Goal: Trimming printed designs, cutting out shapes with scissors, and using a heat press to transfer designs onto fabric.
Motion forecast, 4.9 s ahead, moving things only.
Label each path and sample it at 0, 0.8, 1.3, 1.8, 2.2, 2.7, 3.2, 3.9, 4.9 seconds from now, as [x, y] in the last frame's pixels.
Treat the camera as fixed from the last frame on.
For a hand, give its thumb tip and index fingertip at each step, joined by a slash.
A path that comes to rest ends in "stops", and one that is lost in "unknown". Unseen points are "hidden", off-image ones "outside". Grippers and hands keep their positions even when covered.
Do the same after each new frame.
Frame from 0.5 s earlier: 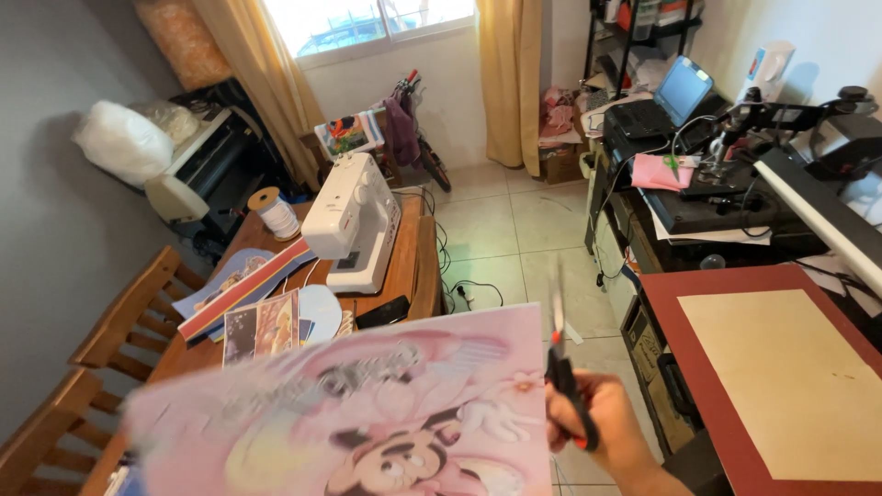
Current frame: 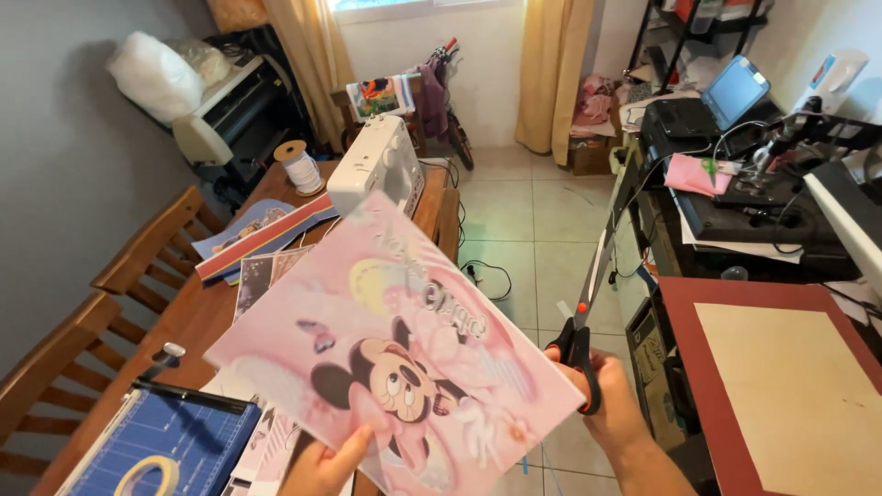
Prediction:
pink Minnie Mouse transfer print with blue back: [397, 361] [335, 483] [320, 495] [313, 464] stops
black and red scissors: [580, 320] [407, 422] [365, 418] [350, 379] [352, 368] [338, 375] stops
left hand: [367, 437]/[369, 439] outside outside outside outside outside outside outside outside
right hand: [547, 366]/[546, 367] [402, 458]/[418, 458] [371, 439]/[380, 441] [365, 378]/[366, 364] [364, 370]/[372, 360] outside outside outside outside

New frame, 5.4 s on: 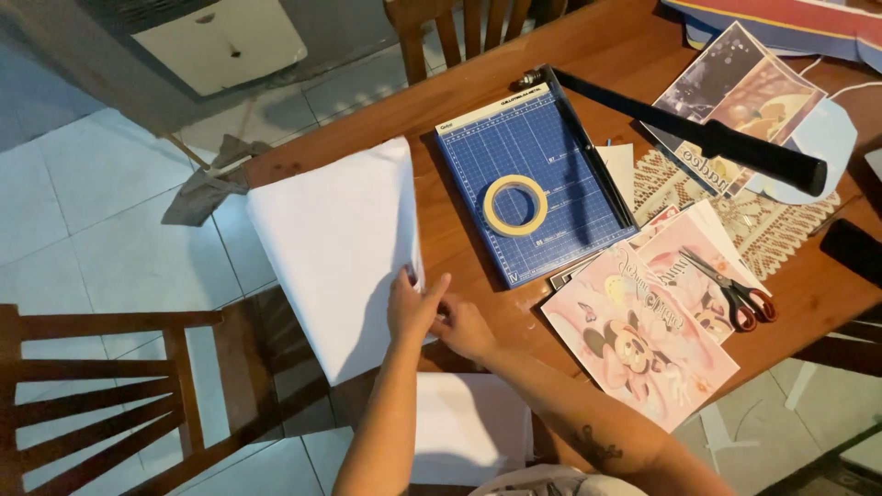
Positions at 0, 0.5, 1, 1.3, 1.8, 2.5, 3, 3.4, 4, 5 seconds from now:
stack of large white fabric pieces: [342, 252] [372, 156] [372, 221] [379, 240] [383, 248] [383, 248] [383, 248] [383, 248] hidden hidden
single white fabric piece: hidden hidden hidden hidden hidden hidden [360, 211] [613, 401] outside outside
left hand: [448, 275]/[406, 267] [338, 113]/[320, 95] [279, 274]/[252, 265] [351, 318]/[324, 291] [436, 315]/[430, 302] [447, 316]/[443, 300] [348, 260]/[356, 245] [636, 425]/[658, 407] outside outside
right hand: [422, 325]/[425, 307] [384, 268]/[410, 189] [404, 264]/[404, 261] [446, 318]/[451, 301] [469, 297]/[471, 283] [472, 289]/[476, 279] [469, 331]/[472, 319] outside outside outside

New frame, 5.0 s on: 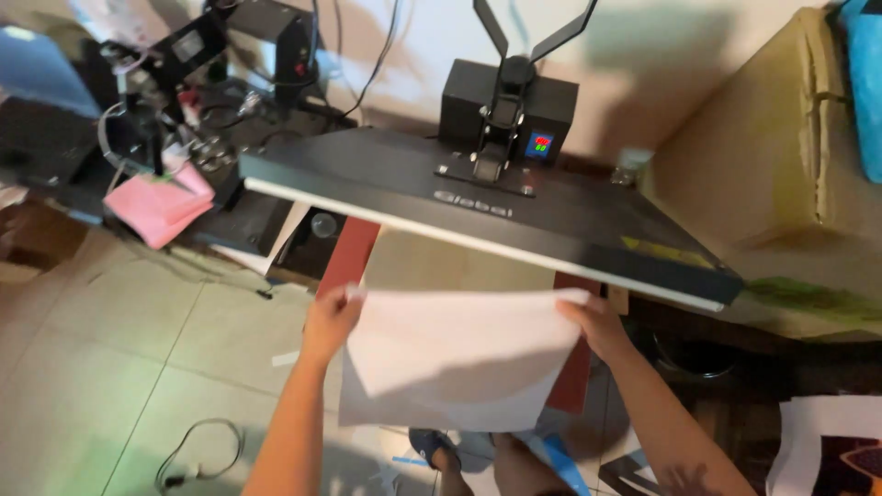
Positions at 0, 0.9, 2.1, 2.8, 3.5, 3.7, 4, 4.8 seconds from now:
single white fabric piece: [455, 355] [451, 307] [447, 290] [449, 292] [453, 292] [454, 291] [455, 291] [447, 305]
left hand: [356, 302]/[354, 306] [378, 280]/[367, 270] [424, 333]/[422, 316] [423, 340]/[424, 318] [423, 342]/[424, 318] [422, 341]/[422, 316] [381, 329]/[359, 309] [365, 330]/[344, 320]
right hand: [560, 304]/[559, 304] [531, 283]/[536, 278] [522, 336]/[548, 326] [524, 332]/[535, 336] [533, 342]/[539, 347] [530, 342]/[535, 343] [534, 335]/[551, 326] [533, 351]/[520, 351]

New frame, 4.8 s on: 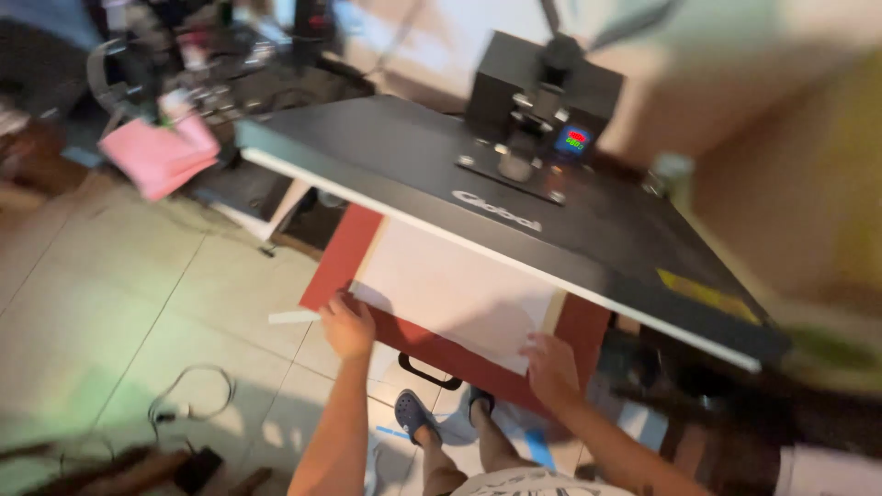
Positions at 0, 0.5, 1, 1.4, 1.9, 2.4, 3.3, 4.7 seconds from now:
pink Minnie Mouse transfer print with blue back: hidden outside outside outside outside outside [453, 286] [449, 288]
left hand: [362, 308]/[341, 295] outside outside outside outside outside [433, 323]/[419, 295] [442, 321]/[429, 293]
right hand: [531, 356]/[518, 353] [470, 390]/[460, 371] unknown

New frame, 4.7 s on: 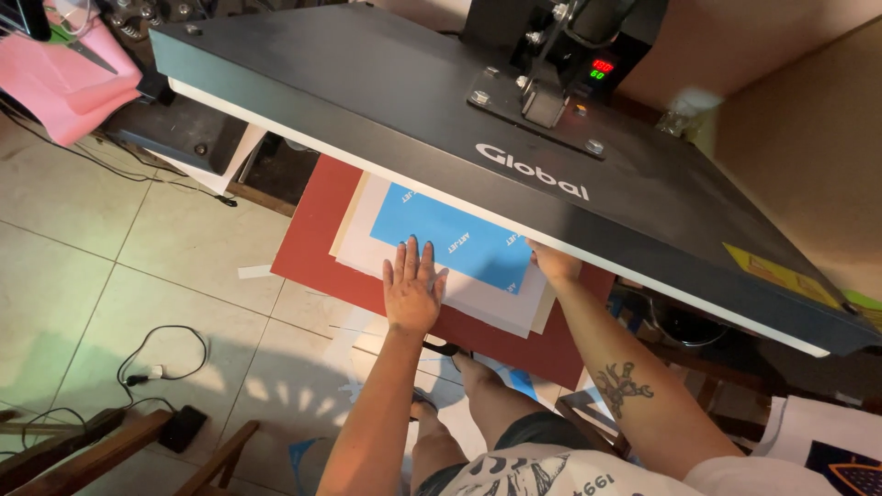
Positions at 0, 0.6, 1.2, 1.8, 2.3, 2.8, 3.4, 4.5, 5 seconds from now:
black heat press lid with lever handle: [524, 158] [524, 158] [524, 158] [524, 158] [511, 185] [496, 216] [491, 245] [412, 200] hidden
left hand: [445, 276]/[428, 245] [444, 273]/[427, 244] [445, 275]/[429, 243] [325, 229]/[271, 189] unknown
right hand: [529, 240]/[541, 242] [526, 236]/[542, 239] [527, 230]/[545, 236] [666, 490]/[624, 439] unknown

